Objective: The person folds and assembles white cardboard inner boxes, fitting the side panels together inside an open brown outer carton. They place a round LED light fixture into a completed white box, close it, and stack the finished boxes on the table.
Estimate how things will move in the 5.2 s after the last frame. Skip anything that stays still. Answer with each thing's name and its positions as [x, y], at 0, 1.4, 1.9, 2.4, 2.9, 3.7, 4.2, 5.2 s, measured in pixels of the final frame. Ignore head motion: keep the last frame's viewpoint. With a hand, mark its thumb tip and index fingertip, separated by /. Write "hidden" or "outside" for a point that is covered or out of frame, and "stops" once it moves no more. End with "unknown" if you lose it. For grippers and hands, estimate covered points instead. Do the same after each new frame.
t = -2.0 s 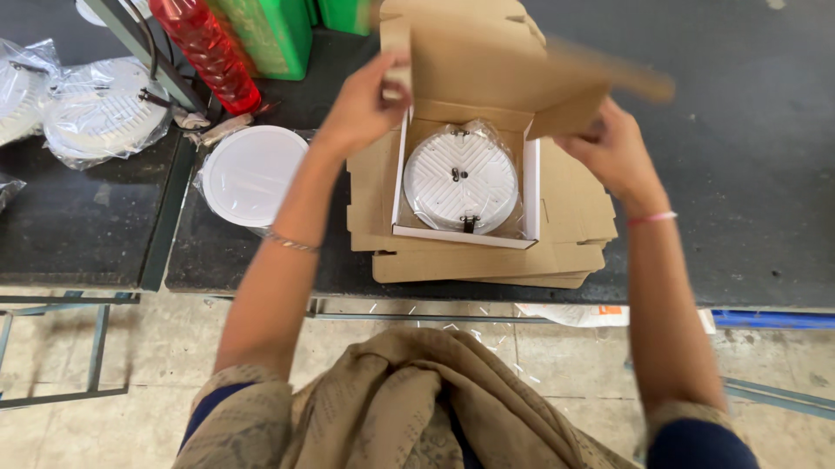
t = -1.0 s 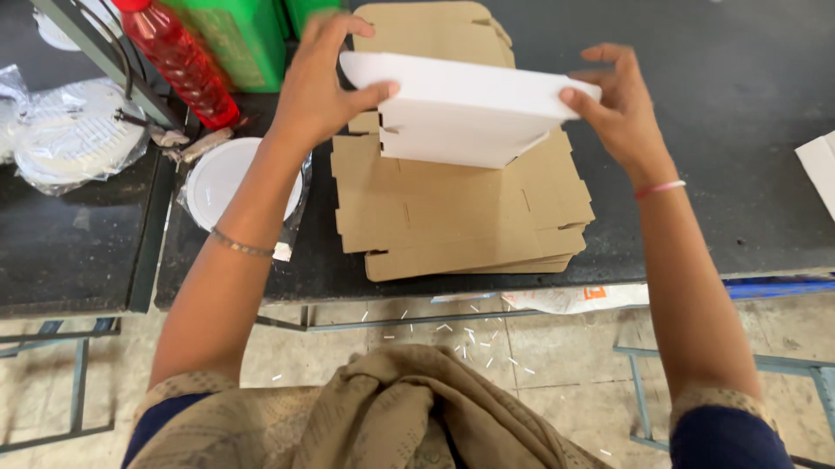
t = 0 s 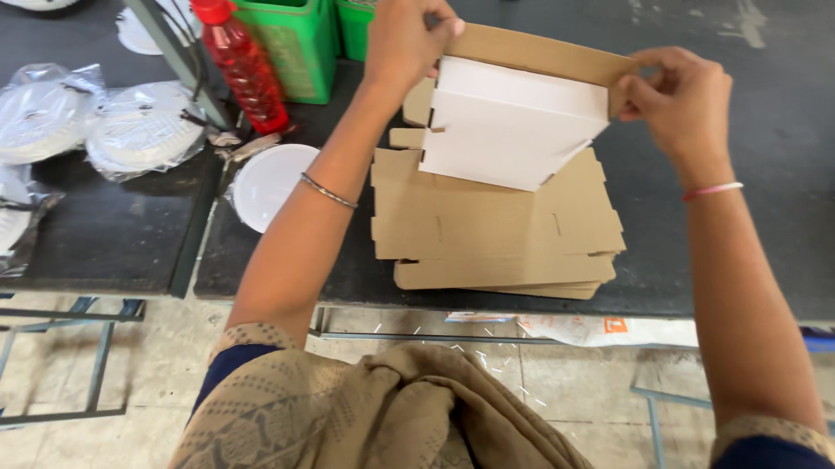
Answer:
white cardboard box: [509, 120] [507, 125] [515, 124] [511, 130] [558, 215] [812, 277] outside hidden
left hand: [458, 21]/[450, 27] [459, 99]/[461, 56] [478, 68]/[469, 59] [492, 104]/[481, 61] [583, 318]/[631, 309] [732, 198]/[723, 197] [704, 232]/[689, 212] [424, 240]/[404, 219]
right hand: [629, 77]/[629, 63] [598, 136]/[629, 104] [486, 205]/[493, 198] [400, 246]/[397, 240] [556, 273]/[555, 253] outside outside [717, 234]/[726, 224]

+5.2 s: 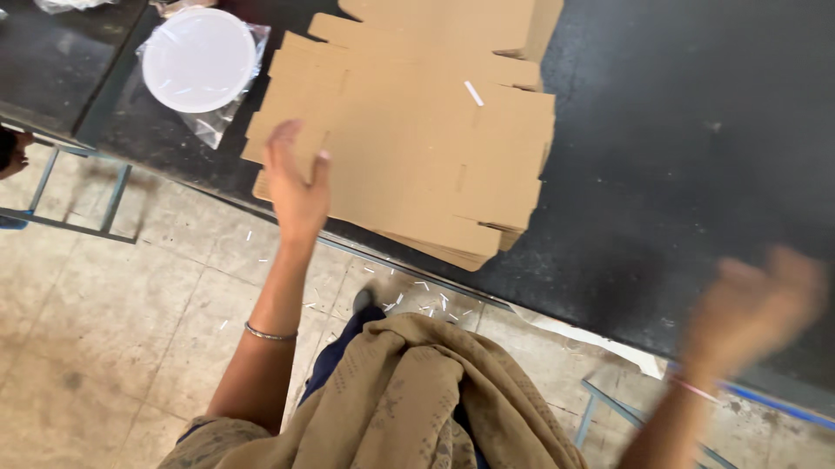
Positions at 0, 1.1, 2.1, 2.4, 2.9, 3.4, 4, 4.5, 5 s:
white cardboard box: [404, 124] [404, 124] [424, 108] [422, 139] [416, 133] [423, 122] [426, 127] [425, 134] [384, 136]
left hand: [324, 156]/[301, 126] [301, 165]/[281, 137] [285, 162]/[234, 137] [294, 194]/[296, 173] [384, 197]/[370, 146] [355, 65]/[354, 65] [391, 85]/[408, 55] outside/[395, 23] [264, 209]/[273, 188]
right hand: [672, 251]/[689, 241] [372, 313]/[376, 262] [532, 194]/[545, 170] [554, 230]/[568, 196] [443, 210]/[465, 174] [525, 111]/[513, 112] [469, 107]/[489, 81] [551, 32]/[502, 63] [514, 277]/[495, 261]

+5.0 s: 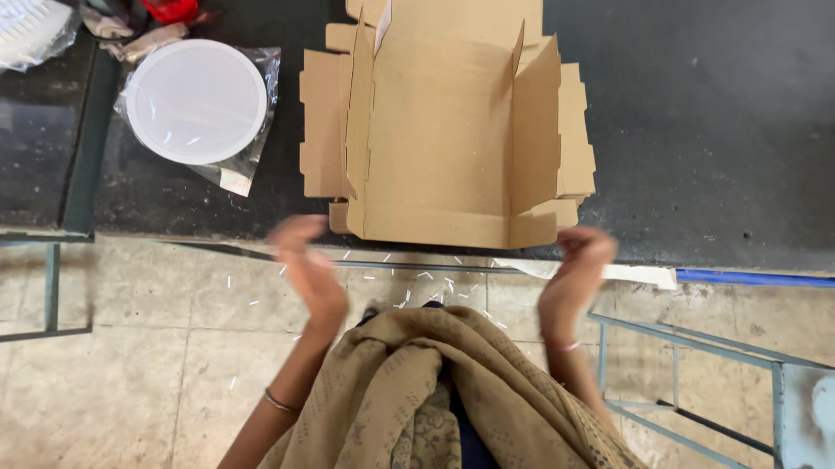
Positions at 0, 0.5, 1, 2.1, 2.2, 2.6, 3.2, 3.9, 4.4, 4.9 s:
white cardboard box: [441, 137] [446, 141] [459, 115] [464, 133] [464, 132] [475, 132] [473, 138] [508, 112] [489, 110] [432, 100]
left hand: [338, 244]/[333, 220] [381, 215]/[384, 179] [281, 109]/[300, 85] [380, 61]/[389, 60] [380, 65]/[390, 61] [410, 91]/[392, 64] [408, 92]/[383, 53] [483, 179]/[463, 144] [427, 152]/[422, 137] [480, 182]/[475, 156]
right hand: [597, 237]/[563, 228] [444, 263]/[441, 235] [487, 194]/[480, 188] [462, 221]/[416, 185] [453, 220]/[413, 183] [461, 223]/[430, 203] [427, 234]/[453, 178] [487, 190]/[498, 177] [453, 188]/[464, 179] [551, 139]/[539, 129]

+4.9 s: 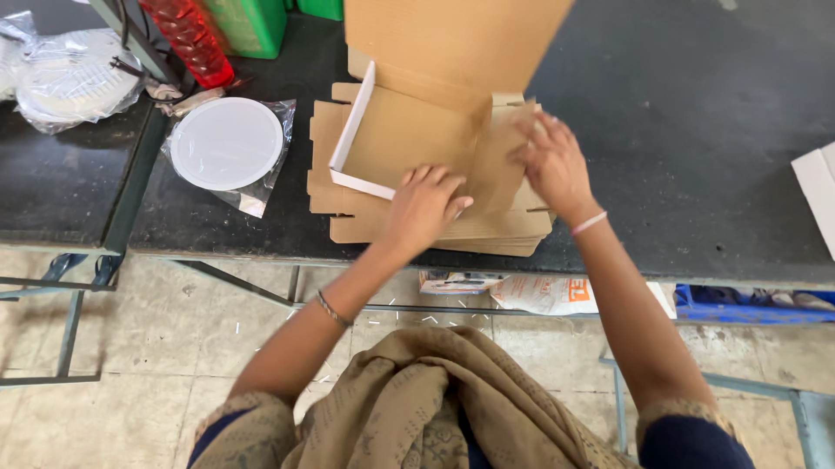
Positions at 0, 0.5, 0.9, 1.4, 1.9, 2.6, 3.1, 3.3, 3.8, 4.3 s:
white cardboard box: [420, 137] [420, 163] [415, 166] [414, 164] [415, 155] [419, 155] [435, 151] [426, 155] [441, 151] [438, 145]
round LED light in plastic wrap: [226, 143] [226, 143] [226, 143] [226, 143] [226, 143] [226, 143] [226, 143] [242, 141] [316, 63] [443, 151]
left hand: [464, 202]/[458, 180] [434, 230]/[413, 231] [449, 257]/[429, 239] [443, 246]/[427, 248] [418, 211]/[415, 180] [458, 216]/[439, 218] [274, 150]/[224, 158] [227, 143]/[186, 168] [295, 106]/[259, 63] [399, 161]/[423, 152]
right hand: [524, 165]/[512, 156] [512, 221]/[492, 190] [512, 211]/[488, 191] [509, 211]/[490, 199] [491, 181]/[457, 156] [468, 217]/[474, 198] [516, 141]/[505, 131] [459, 180]/[465, 165] [472, 206]/[469, 204] [501, 215]/[498, 208]

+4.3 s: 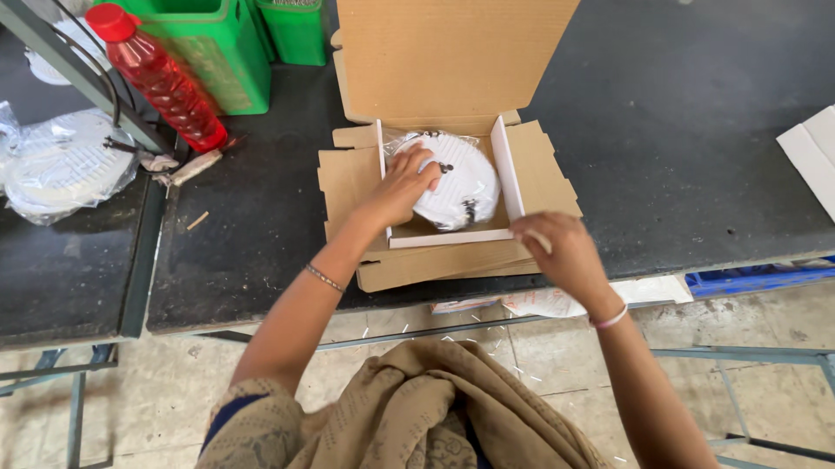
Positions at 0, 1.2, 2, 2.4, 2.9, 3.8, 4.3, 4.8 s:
white cardboard box: [447, 176] [450, 176] [467, 165] [456, 130] [459, 126] [465, 139] [457, 134] [457, 135]
round LED light in plastic wrap: [450, 180] [445, 215] hidden hidden hidden hidden hidden hidden
left hand: [404, 194]/[428, 182] [367, 156]/[383, 145] [382, 176]/[349, 114] [386, 84]/[372, 69] [385, 21]/[373, 46] [387, 104]/[382, 84] [401, 119]/[380, 98] [416, 132]/[388, 74]
right hand: [522, 236]/[517, 229] [542, 158]/[525, 145] [552, 163]/[554, 130] [563, 95]/[565, 74] [564, 58]/[564, 50] [560, 119]/[572, 94] [551, 135]/[567, 115] [529, 272]/[513, 265]

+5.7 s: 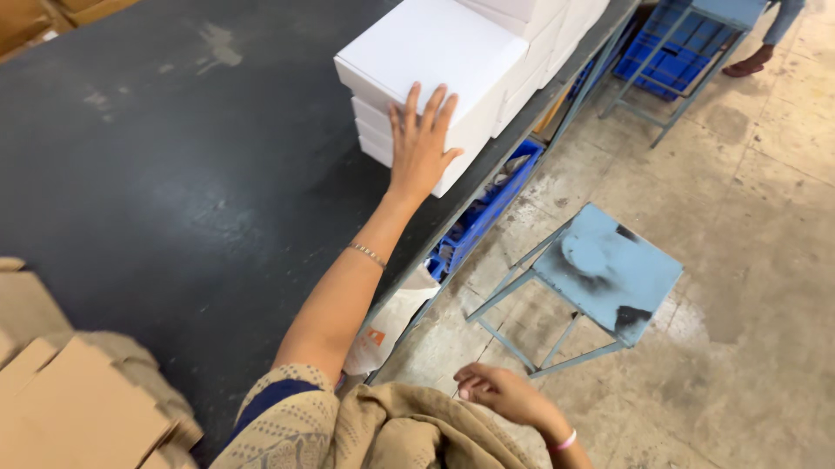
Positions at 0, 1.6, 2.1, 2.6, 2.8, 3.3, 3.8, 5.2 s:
white cardboard box: [72, 417] [72, 417] [139, 396] [121, 403] [117, 410] [129, 390] [122, 428] [130, 393]
left hand: [459, 147]/[449, 90] outside outside outside outside outside outside outside
right hand: [464, 393]/[457, 381] [449, 218]/[470, 209] [224, 338]/[241, 299] [213, 361]/[243, 315] [203, 358]/[229, 315] [224, 366]/[213, 351] [248, 366]/[240, 343] [81, 339]/[97, 340]

